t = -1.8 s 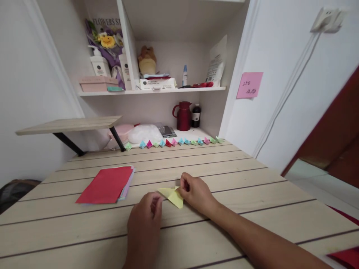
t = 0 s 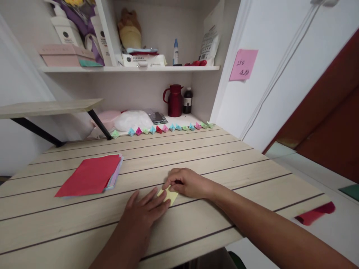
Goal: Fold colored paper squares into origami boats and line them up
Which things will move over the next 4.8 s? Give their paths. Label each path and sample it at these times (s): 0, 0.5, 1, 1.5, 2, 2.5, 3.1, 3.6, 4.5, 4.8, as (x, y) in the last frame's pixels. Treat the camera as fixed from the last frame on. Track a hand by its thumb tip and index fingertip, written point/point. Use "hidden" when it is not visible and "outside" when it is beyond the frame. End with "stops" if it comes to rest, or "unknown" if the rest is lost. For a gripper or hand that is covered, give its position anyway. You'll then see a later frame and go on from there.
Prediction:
left hand: (154, 215)/(171, 203) (160, 202)/(167, 200) (163, 197)/(167, 196) (162, 189)/(166, 192) (161, 187)/(161, 192) (161, 184)/(161, 189) (157, 187)/(155, 182) (155, 187)/(157, 186) (158, 192)/(162, 189) (159, 193)/(164, 184)
right hand: (172, 189)/(163, 188) (177, 201)/(169, 192) (172, 193)/(170, 194) (174, 187)/(173, 187) (170, 183)/(174, 185) (169, 179)/(175, 184) (175, 181)/(172, 177) (171, 191)/(163, 190) (171, 189)/(170, 183) (170, 186)/(171, 186)

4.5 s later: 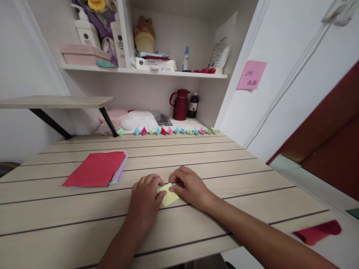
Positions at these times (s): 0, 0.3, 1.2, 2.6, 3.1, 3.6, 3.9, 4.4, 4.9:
yellow origami paper: (169, 195) (169, 196) (173, 175) (168, 189) (167, 188) (170, 193) (169, 193) (168, 188) (168, 188)
left hand: (160, 191)/(164, 188) (161, 192)/(166, 184) (169, 182)/(166, 178) (157, 187)/(165, 177) (157, 203)/(167, 199) (158, 204)/(167, 193) (162, 204)/(168, 197) (161, 192)/(165, 193) (160, 192)/(161, 196)
right hand: (173, 189)/(172, 183) (172, 187)/(173, 186) (174, 175)/(179, 176) (176, 185)/(176, 191) (176, 191)/(174, 196) (180, 193)/(171, 189) (177, 193)/(173, 194) (175, 192)/(173, 193) (171, 187)/(175, 191)

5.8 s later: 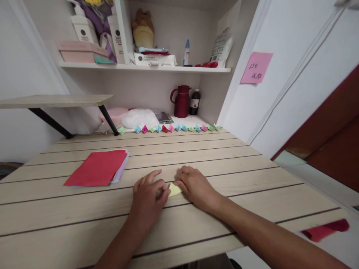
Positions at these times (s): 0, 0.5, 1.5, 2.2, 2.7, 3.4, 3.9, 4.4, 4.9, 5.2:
yellow origami paper: (174, 190) (172, 191) (172, 189) (172, 189) (169, 191) (167, 186) (175, 151) (178, 159) (174, 148) (175, 152)
left hand: (164, 191)/(166, 196) (163, 190)/(163, 195) (153, 205)/(172, 191) (154, 204)/(172, 191) (153, 202)/(171, 191) (162, 197)/(168, 198) (173, 156)/(176, 159) (178, 157)/(178, 165) (169, 156)/(172, 157) (167, 155)/(174, 151)
right hand: (176, 181)/(179, 186) (173, 181)/(177, 184) (185, 211)/(174, 194) (178, 189)/(178, 185) (175, 194)/(175, 186) (169, 192)/(173, 191) (180, 151)/(182, 155) (184, 147)/(178, 152) (178, 158)/(179, 146) (178, 158)/(179, 152)

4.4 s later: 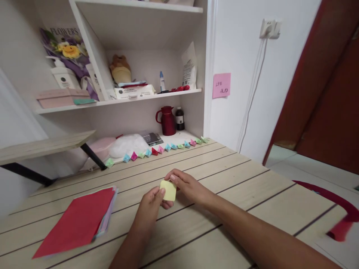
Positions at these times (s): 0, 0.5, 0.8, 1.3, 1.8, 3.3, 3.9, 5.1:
yellow origami paper: (168, 191) (162, 179) (164, 183) (162, 182) (165, 182) (162, 186) (165, 188) (159, 180)
left hand: (167, 188)/(171, 196) (158, 189)/(162, 187) (156, 188)/(163, 181) (161, 187)/(156, 182) (164, 187)/(162, 192) (164, 185)/(167, 186) (165, 187)/(168, 199) (143, 180)/(148, 181)
right hand: (171, 176)/(167, 182) (166, 191)/(167, 176) (167, 190)/(167, 183) (166, 188)/(167, 189) (165, 184)/(172, 179) (163, 189)/(176, 193) (168, 180)/(170, 197) (174, 172)/(176, 176)

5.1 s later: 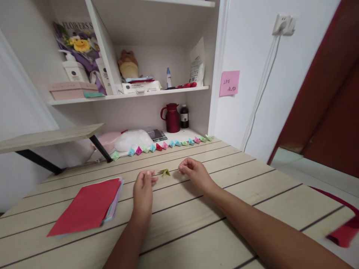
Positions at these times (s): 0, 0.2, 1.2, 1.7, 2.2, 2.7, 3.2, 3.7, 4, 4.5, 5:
yellow origami paper: (164, 173) (164, 173) (164, 170) (161, 170) (163, 171) (163, 171) (162, 172) (164, 175) (164, 177) (164, 178) (164, 181)
left hand: (150, 171)/(153, 173) (146, 178)/(148, 171) (155, 179)/(154, 166) (161, 174)/(161, 176) (165, 175)/(165, 177) (166, 175)/(166, 178) (164, 177)/(163, 179) (163, 177)/(167, 176) stops
right hand: (179, 166)/(181, 170) (177, 171)/(178, 165) (171, 167)/(172, 168) (172, 162)/(170, 161) (165, 173)/(170, 173) (168, 168)/(173, 174) (172, 161)/(174, 171) (166, 178)/(162, 164) (167, 181)/(162, 171) (166, 180)/(161, 173) (164, 184)/(161, 177)

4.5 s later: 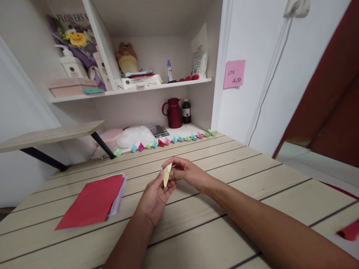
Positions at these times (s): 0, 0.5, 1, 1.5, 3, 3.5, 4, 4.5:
left hand: (166, 172)/(170, 172) (164, 172)/(171, 171) (165, 173)/(172, 172) (165, 173)/(171, 172) (170, 173)/(173, 172) (169, 173)/(174, 176) (173, 176)/(178, 175) (168, 173)/(174, 176)
right hand: (169, 175)/(164, 168) (167, 179)/(164, 173) (170, 183)/(162, 174) (169, 182)/(162, 174) (172, 175)/(164, 172) (173, 174)/(171, 172) (175, 177)/(170, 176) (175, 175)/(167, 176)

